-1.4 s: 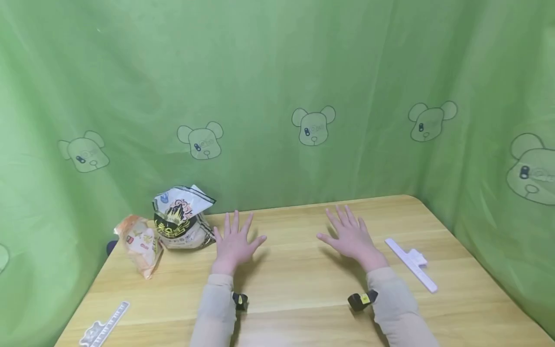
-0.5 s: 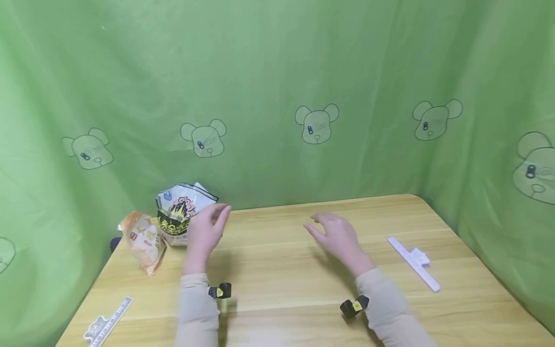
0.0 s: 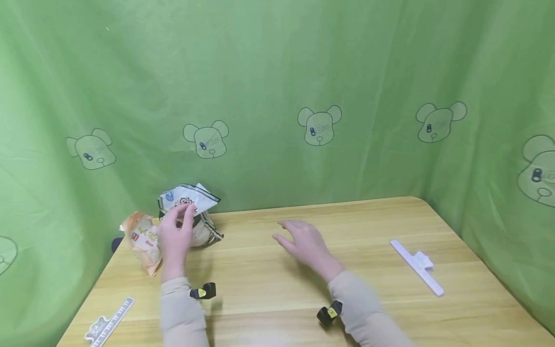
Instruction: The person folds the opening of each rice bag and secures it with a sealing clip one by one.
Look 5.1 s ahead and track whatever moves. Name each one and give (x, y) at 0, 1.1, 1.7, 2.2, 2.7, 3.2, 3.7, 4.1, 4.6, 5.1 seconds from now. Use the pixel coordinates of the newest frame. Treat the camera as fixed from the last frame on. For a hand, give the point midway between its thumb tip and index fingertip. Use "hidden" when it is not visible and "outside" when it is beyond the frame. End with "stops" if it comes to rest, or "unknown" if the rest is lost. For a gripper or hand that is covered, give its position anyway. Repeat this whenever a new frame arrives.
large rice bag with black and yellow label: (191, 216) (191, 216) (187, 217) (193, 217) (198, 216) (207, 214) (219, 213) (228, 212) (240, 211) (251, 212)
left hand: (206, 204) (182, 213) (178, 215) (184, 216) (185, 216) (196, 215) (209, 213) (217, 213) (231, 212) (242, 212)
right hand: (289, 227) (232, 228) (221, 220) unknown

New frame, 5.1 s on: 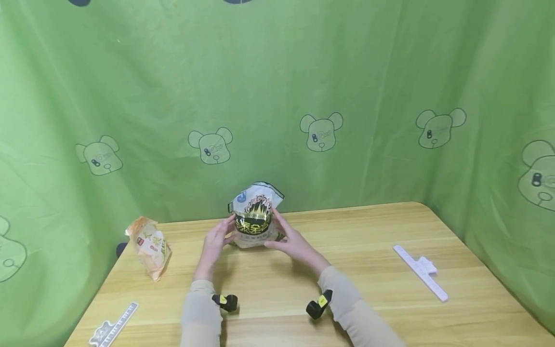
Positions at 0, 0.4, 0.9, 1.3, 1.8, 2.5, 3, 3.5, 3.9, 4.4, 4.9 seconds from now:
large rice bag with black and yellow label: (255, 216) (263, 217) (274, 218) (283, 219) (295, 220) (313, 223) (327, 226) (338, 228) stops
left hand: (245, 216) (254, 217) (264, 218) (274, 219) (286, 221) (304, 226) (316, 230) (327, 233) (328, 232) (321, 229) (307, 212)
right hand: (284, 223) (292, 224) (304, 226) (313, 228) (326, 229) (348, 227) (363, 231) (376, 234) (379, 234) (385, 232) (383, 211)

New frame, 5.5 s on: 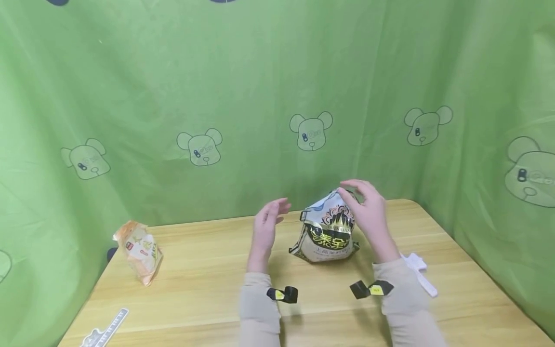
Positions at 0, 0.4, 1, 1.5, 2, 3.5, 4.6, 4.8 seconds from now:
left hand: (296, 200) (312, 201) (322, 206) (329, 206) (330, 207) (346, 196) (320, 208) (319, 208)
right hand: (353, 186) (348, 188) (349, 191) (349, 194) (344, 196) (351, 194) stops

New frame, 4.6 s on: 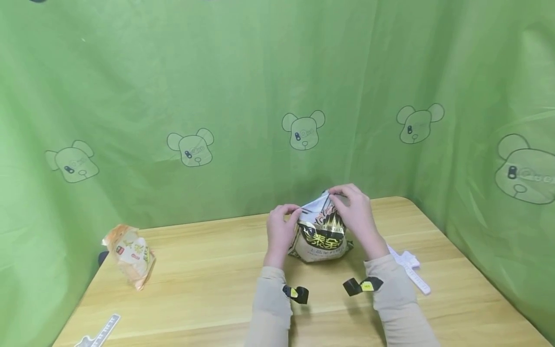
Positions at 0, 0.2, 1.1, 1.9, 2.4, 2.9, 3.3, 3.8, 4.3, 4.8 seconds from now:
left hand: (314, 207) (312, 208) (311, 207) (297, 214) (274, 228) (252, 244) (233, 252) (203, 261) (174, 273) (151, 277)

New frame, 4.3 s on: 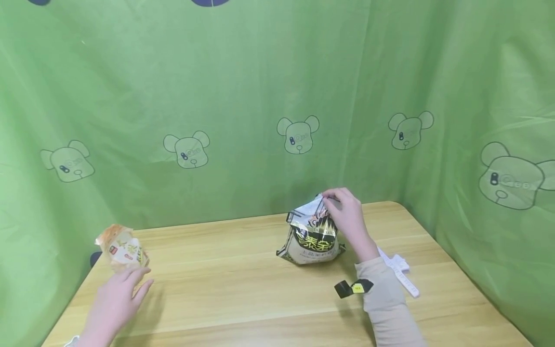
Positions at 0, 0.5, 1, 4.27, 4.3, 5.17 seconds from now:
gray and white patterned sealing clip: (72, 342) (72, 342) (72, 342) (86, 324) (86, 324) (89, 308)
left hand: (168, 273) (144, 277) (126, 286) (102, 320) (102, 320) (106, 304)

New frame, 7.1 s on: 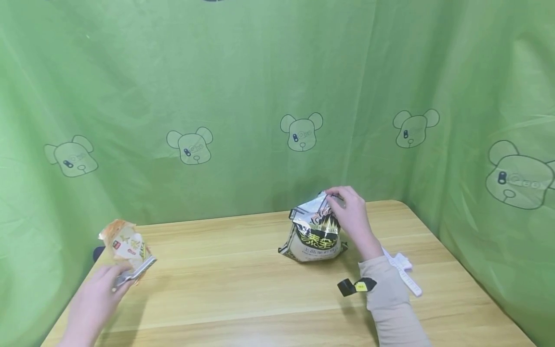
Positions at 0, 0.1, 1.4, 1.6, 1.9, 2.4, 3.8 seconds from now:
gray and white patterned sealing clip: (134, 273) (139, 272) (195, 264) (203, 258) (213, 248) (227, 235) (256, 206)
left hand: (149, 273) (152, 273) (207, 264) (215, 257) (224, 248) (238, 235) (265, 207)

